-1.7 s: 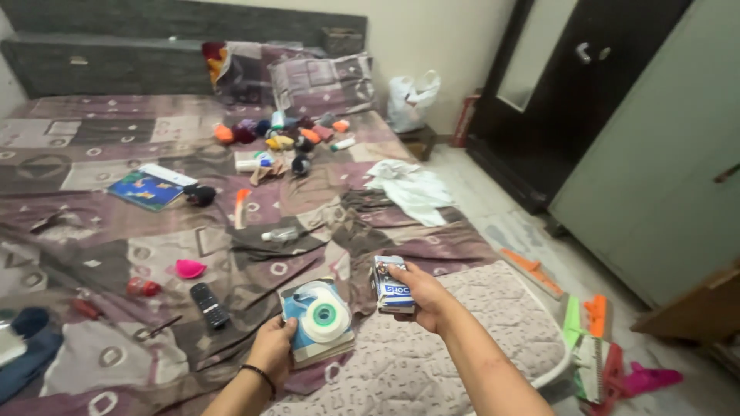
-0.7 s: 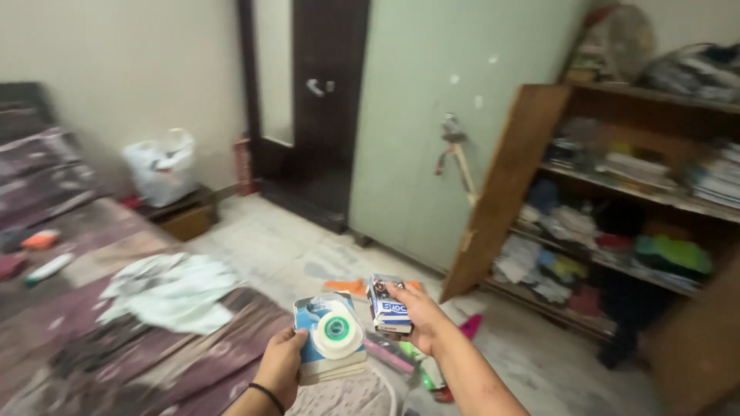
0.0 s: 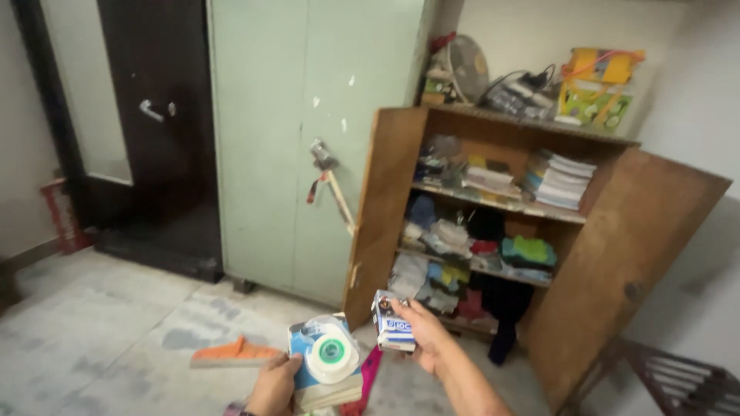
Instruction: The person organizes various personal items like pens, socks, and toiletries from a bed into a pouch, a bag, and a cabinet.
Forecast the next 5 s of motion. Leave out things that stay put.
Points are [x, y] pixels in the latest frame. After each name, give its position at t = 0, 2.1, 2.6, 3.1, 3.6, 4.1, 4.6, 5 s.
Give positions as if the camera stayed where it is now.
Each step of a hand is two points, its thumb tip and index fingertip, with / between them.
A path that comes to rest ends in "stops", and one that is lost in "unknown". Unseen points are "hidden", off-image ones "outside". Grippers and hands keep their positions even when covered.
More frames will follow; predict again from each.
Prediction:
small blue book with white tape roll: [326, 359] hidden hidden [408, 204] [392, 197] [413, 180] [435, 169] [440, 169]
small blue and white box: [393, 321] [466, 192] [457, 178] [449, 182] [443, 175] hidden hidden hidden
right hand: [394, 300]/[387, 303] [458, 194]/[457, 195] [449, 183]/[448, 190] [443, 185]/[444, 192] [430, 182]/[431, 185] [421, 162]/[415, 171] [434, 163]/[430, 171] [441, 164]/[436, 171]

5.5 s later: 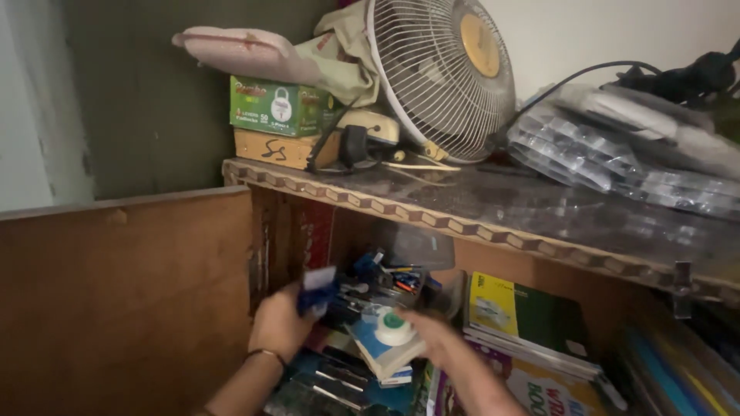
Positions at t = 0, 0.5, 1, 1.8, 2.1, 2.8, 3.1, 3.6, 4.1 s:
small blue book with white tape roll: [387, 339] [309, 351] [297, 366] [307, 347] stops
small blue and white box: [397, 377] [397, 377] [397, 377] [397, 377] [375, 368] [351, 354] [356, 358] stops
dark blue packet with white label: [317, 291] [264, 285] [249, 316] [287, 298] [291, 298] [292, 299] [294, 298] [328, 296] [317, 327]
left hand: [318, 310]/[303, 289] [254, 307]/[244, 282] [238, 339]/[228, 311] [280, 318]/[275, 299] [287, 320]/[277, 302] [288, 319]/[282, 296] [291, 320]/[287, 302] [296, 311]/[286, 305] [287, 315]/[287, 294]
right hand: [397, 312]/[392, 323] [314, 325]/[323, 327] [294, 364]/[326, 322] [345, 314]/[341, 310] [368, 334]/[381, 326] [352, 332]/[360, 345] [355, 308]/[370, 312] [349, 302]/[349, 301] [349, 305]/[354, 304]

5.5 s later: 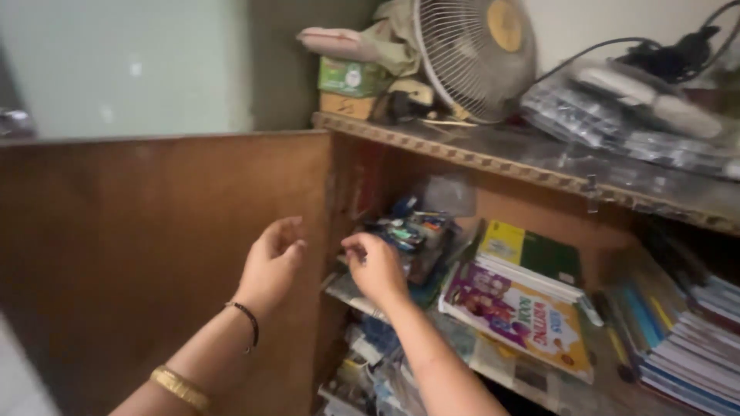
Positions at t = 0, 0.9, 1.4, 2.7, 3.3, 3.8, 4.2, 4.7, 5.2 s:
right hand: [349, 252]/[345, 243] outside unknown

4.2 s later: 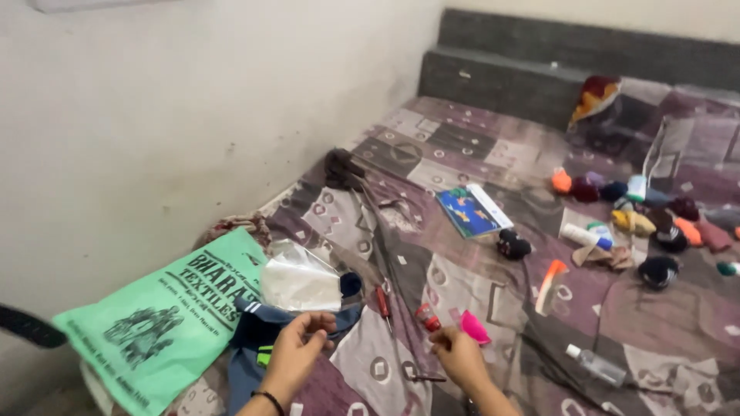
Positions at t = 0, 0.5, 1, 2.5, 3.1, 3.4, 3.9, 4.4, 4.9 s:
pink plastic cup: [474, 327] [474, 327] [474, 327] [520, 377] [640, 402] [645, 397] outside outside outside
small clear container with red rim: [429, 319] [429, 319] [427, 327] [522, 360] [656, 371] [669, 370] [671, 402] outside outside
clear bottle with white cap: [598, 365] [598, 365] [598, 365] [598, 365] [598, 365] [598, 365] [592, 362] [597, 386] [626, 390]
thin dark metal tool: [427, 378] [423, 393] hidden hidden hidden hidden hidden hidden hidden
left hand: [324, 333]/[331, 321] [339, 353]/[346, 343] [357, 341]/[363, 333] [407, 365]/[415, 354] [499, 350]/[508, 343] [530, 336]/[531, 329] [530, 361]/[542, 337] [537, 374]/[543, 353] [566, 380]/[555, 351]
right hand: [437, 347]/[435, 339] [433, 400]/[426, 396] [429, 330]/[443, 323] [501, 369]/[517, 360] [618, 375]/[620, 372] [625, 374]/[626, 373] [626, 406]/[628, 411] outside outside

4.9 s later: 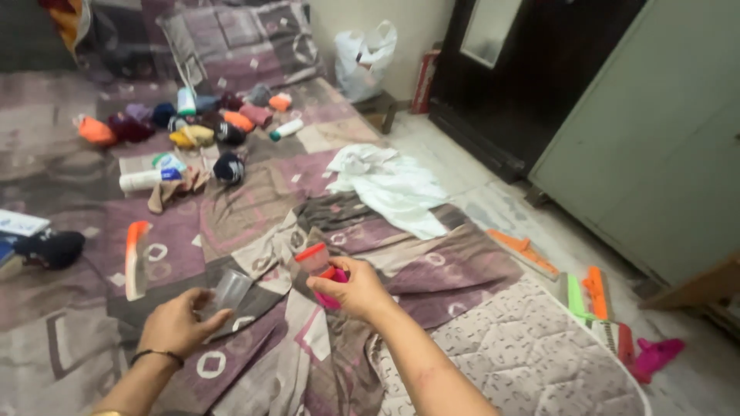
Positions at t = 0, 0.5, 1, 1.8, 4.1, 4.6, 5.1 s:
pink plastic cup: [330, 289] [399, 302] [714, 297] outside hidden hidden outside
small clear container with red rim: [313, 259] [392, 258] [708, 240] outside hidden hidden outside
clear bottle with white cap: [227, 296] [277, 309] [545, 275] outside hidden hidden outside
left hand: [228, 314]/[208, 297] [284, 302]/[261, 283] [484, 261]/[454, 241] outside unknown
right hand: [310, 284]/[315, 270] [388, 287]/[386, 279] [717, 276]/[686, 256] outside outside outside outside

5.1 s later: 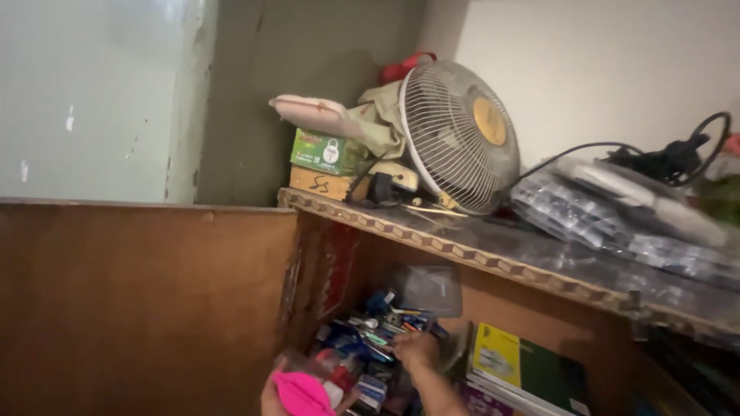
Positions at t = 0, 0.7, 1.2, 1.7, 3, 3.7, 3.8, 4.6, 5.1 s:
pink plastic cup: [303, 394] [308, 381] [314, 356] [322, 317] [406, 214] [394, 222] stops
small clear container with red rim: [338, 370] [341, 360] [348, 336] [358, 298] hidden [371, 181] [377, 180] [437, 209] [426, 211]
clear bottle with white cap: [310, 374] [318, 364] [322, 339] [329, 299] [298, 165] [339, 175] [346, 172] [374, 165] [367, 156]
left hand: [282, 360]/[303, 348] [284, 373]/[301, 367] unknown
right hand: [401, 359]/[397, 356] [379, 327]/[375, 327] [355, 312]/[353, 310] [354, 256]/[356, 256] [413, 217]/[411, 196] [396, 174]/[398, 163] [382, 170]/[386, 162] [434, 202]/[437, 199] [428, 219]/[446, 197]

